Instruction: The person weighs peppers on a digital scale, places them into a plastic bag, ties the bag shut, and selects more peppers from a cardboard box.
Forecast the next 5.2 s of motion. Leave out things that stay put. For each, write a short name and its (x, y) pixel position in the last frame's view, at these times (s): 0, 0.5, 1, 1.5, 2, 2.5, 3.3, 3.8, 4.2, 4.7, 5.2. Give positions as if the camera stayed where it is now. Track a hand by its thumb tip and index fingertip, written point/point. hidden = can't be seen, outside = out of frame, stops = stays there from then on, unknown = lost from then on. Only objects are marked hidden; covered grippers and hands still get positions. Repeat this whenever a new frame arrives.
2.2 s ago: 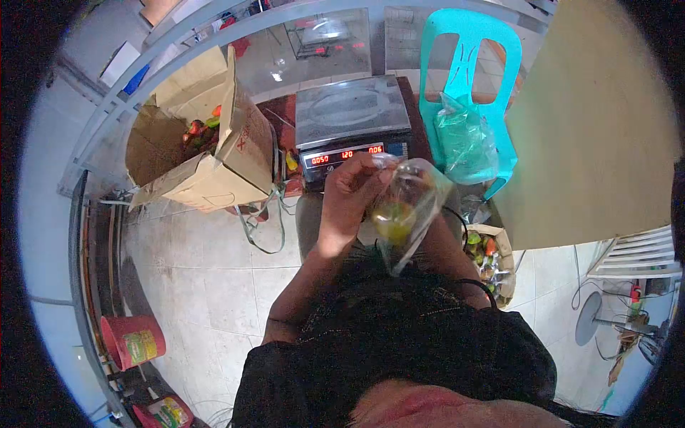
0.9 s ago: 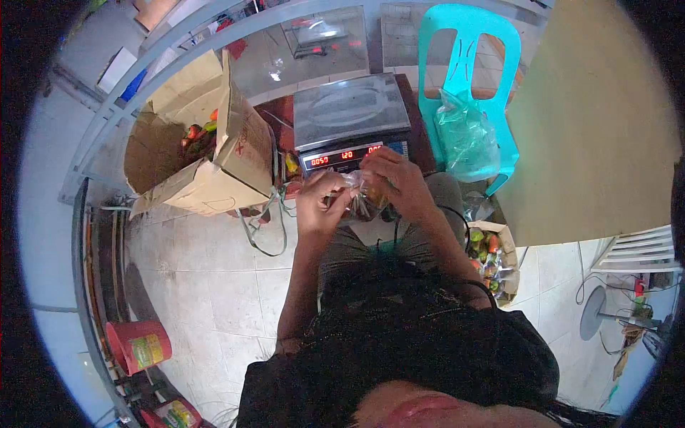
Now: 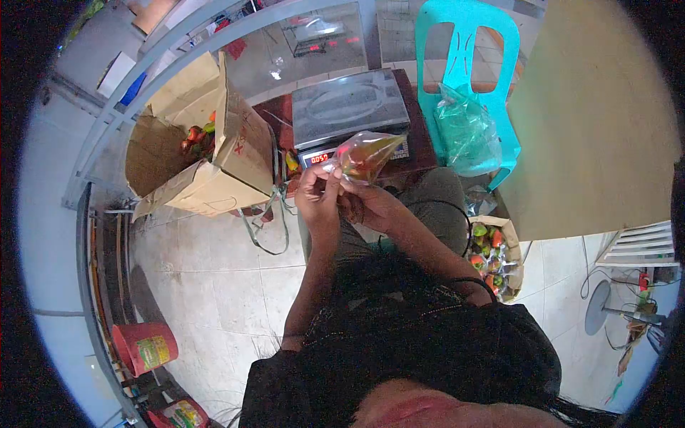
small clear bag of peppers: (366, 157) (349, 173) (354, 181) (352, 187) (353, 191) (377, 172) (376, 180) (374, 181) (367, 197) (363, 197) (369, 193)
left hand: (338, 171)/(337, 178) (336, 174)/(333, 177) (351, 176)/(348, 172) (347, 176)/(340, 178) (349, 177)/(341, 179) (386, 194)/(374, 165) (393, 196)/(371, 158) (371, 187)/(362, 165) (356, 174)/(352, 167) (352, 172)/(348, 172) (362, 176)/(358, 175)
right hand: (347, 182)/(342, 189) (343, 179)/(345, 194) (360, 167)/(361, 175) (351, 177)/(353, 164) (355, 174)/(358, 164) (387, 151)/(392, 149) (375, 164)/(374, 145) (380, 158)/(380, 152) (369, 166)/(366, 160) (360, 172)/(364, 156) (366, 168)/(371, 158)

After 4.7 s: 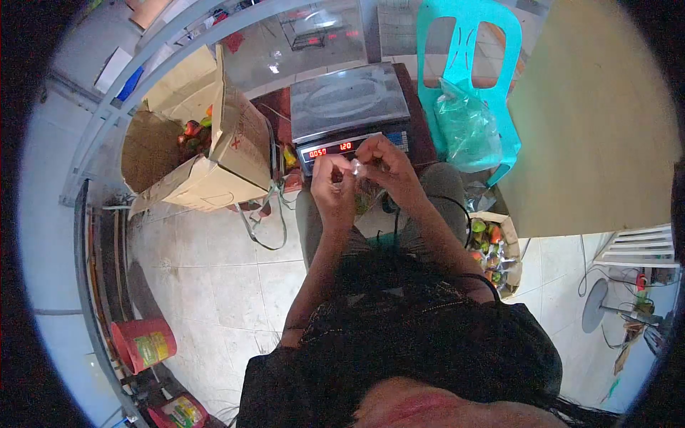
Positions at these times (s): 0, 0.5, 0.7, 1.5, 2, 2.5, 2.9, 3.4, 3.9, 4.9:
right hand: (360, 168)/(364, 152) (366, 163)/(371, 153) (366, 165)/(370, 154) (371, 162)/(368, 157) (367, 160)/(364, 158) (360, 168)/(359, 169) (362, 165)/(366, 163) (356, 170)/(360, 168) (354, 171)/(354, 162) (357, 169)/(358, 174)

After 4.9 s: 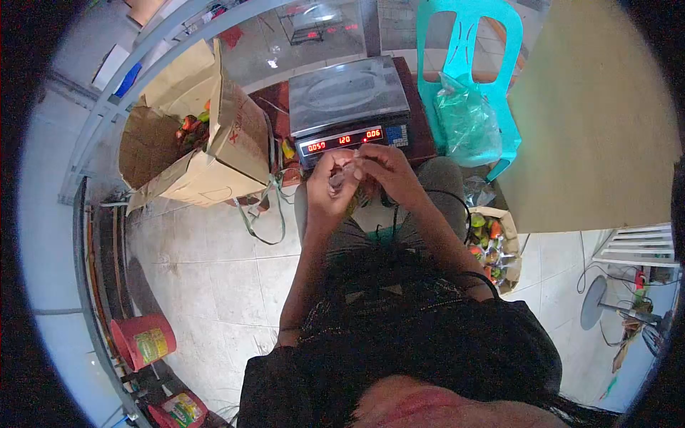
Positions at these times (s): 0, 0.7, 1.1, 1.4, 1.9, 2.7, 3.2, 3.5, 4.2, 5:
small clear bag of peppers: (363, 189) (374, 197) (378, 208) (369, 204) (373, 191) (370, 198) (365, 186) (374, 194) (360, 203) (376, 184)
left hand: (357, 169)/(352, 161) (361, 172)/(359, 167) (363, 174)/(361, 175) (362, 173)/(358, 171) (360, 173)/(361, 167) (356, 177)/(358, 174) (352, 166)/(351, 163) (353, 173)/(350, 170) (335, 173)/(334, 173) (305, 154)/(313, 158)
right hand: (357, 162)/(358, 167) (373, 152)/(372, 156) (366, 157)/(370, 157) (365, 164)/(369, 161) (371, 151)/(371, 157) (385, 144)/(391, 143) (361, 176)/(354, 153) (364, 189)/(354, 174) (343, 192)/(334, 183) (392, 167)/(378, 157)

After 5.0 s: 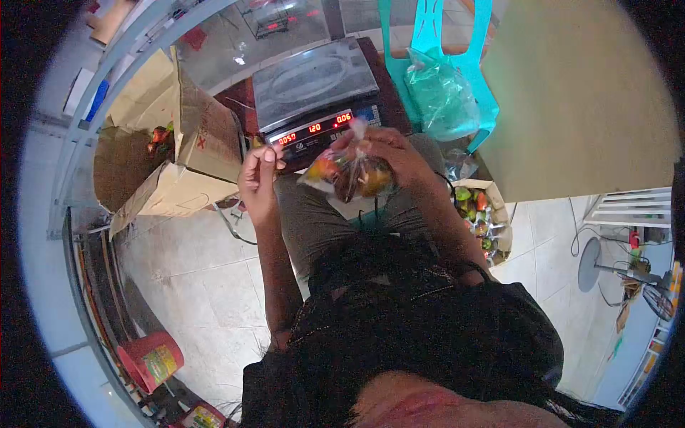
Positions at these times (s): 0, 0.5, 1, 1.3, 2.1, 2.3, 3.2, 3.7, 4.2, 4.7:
small clear bag of peppers: (349, 171) (474, 167) (476, 225) (478, 238) hidden hidden hidden hidden hidden hidden
left hand: (269, 151)/(278, 153) (303, 179)/(300, 177) (305, 178)/(303, 177) (305, 178)/(303, 176) (302, 178)/(299, 178) (301, 179)/(299, 179) (302, 179)/(300, 178) (304, 179)/(301, 178) (304, 180)/(301, 179) (321, 179)/(317, 180)
right hand: (362, 152)/(346, 143) (489, 153)/(481, 148) (483, 227)/(484, 226) (488, 241)/(487, 246) (457, 147)/(459, 147) (436, 118)/(436, 121) (429, 110)/(430, 94) (435, 120)/(441, 110) (422, 112)/(423, 95) (422, 110)/(427, 102)

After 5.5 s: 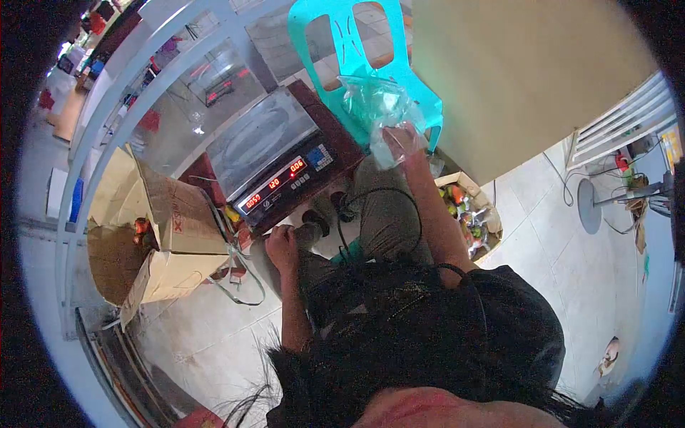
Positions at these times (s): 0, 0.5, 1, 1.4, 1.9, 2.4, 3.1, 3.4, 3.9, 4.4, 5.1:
empty clear plastic bag: (394, 144) (303, 190) (277, 197) (283, 206) (287, 250) (306, 194) (346, 188) (302, 215) (279, 248) (281, 237) (286, 235)
empty clear plastic bag: hidden hidden (338, 158) (356, 149) (382, 174) (380, 163) (378, 147) (414, 129) (373, 123) (374, 117) hidden
left hand: (292, 228)/(289, 229) (310, 205)/(304, 191) (246, 225)/(250, 216) (243, 223)/(244, 217) (243, 254)/(249, 254) (275, 184)/(281, 183) (340, 203)/(336, 189) (292, 220)/(291, 213) (267, 256)/(259, 251) (269, 248)/(262, 244) (271, 249)/(266, 244)
right hand: (397, 133)/(388, 128) (297, 196)/(288, 189) (344, 129)/(335, 129) (353, 129)/(351, 122) (404, 152)/(402, 148) (329, 183)/(319, 169) (354, 159)/(347, 157) (412, 145)/(407, 144) (364, 130)/(366, 121) (353, 113)/(359, 99) (367, 118)/(366, 104)

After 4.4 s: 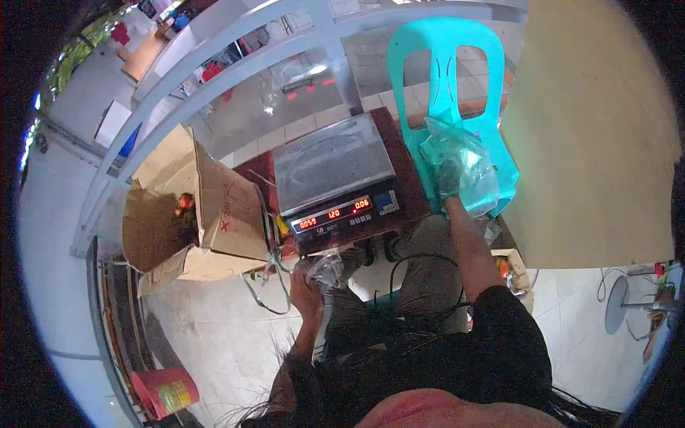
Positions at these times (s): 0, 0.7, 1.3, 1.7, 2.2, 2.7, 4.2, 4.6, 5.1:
empty clear plastic bag: (325, 271) (331, 272) (366, 258) (352, 273) (333, 307) (327, 249) (317, 251) (328, 287) (334, 293)
left hand: (310, 278)/(305, 272) (312, 280)/(309, 273) (348, 268)/(345, 260) (343, 273)/(340, 258) (364, 267)/(361, 256) (287, 250)/(295, 226) (237, 262)/(242, 254) (305, 269)/(310, 271) (298, 275)/(289, 293)
right hand: (432, 163)/(442, 151) (444, 171)/(447, 157) (432, 233)/(437, 205) (368, 260)/(358, 238) (335, 307)/(324, 299) (389, 254)/(377, 241) (425, 221)/(424, 223) (355, 257)/(353, 223) (337, 247)/(337, 249)

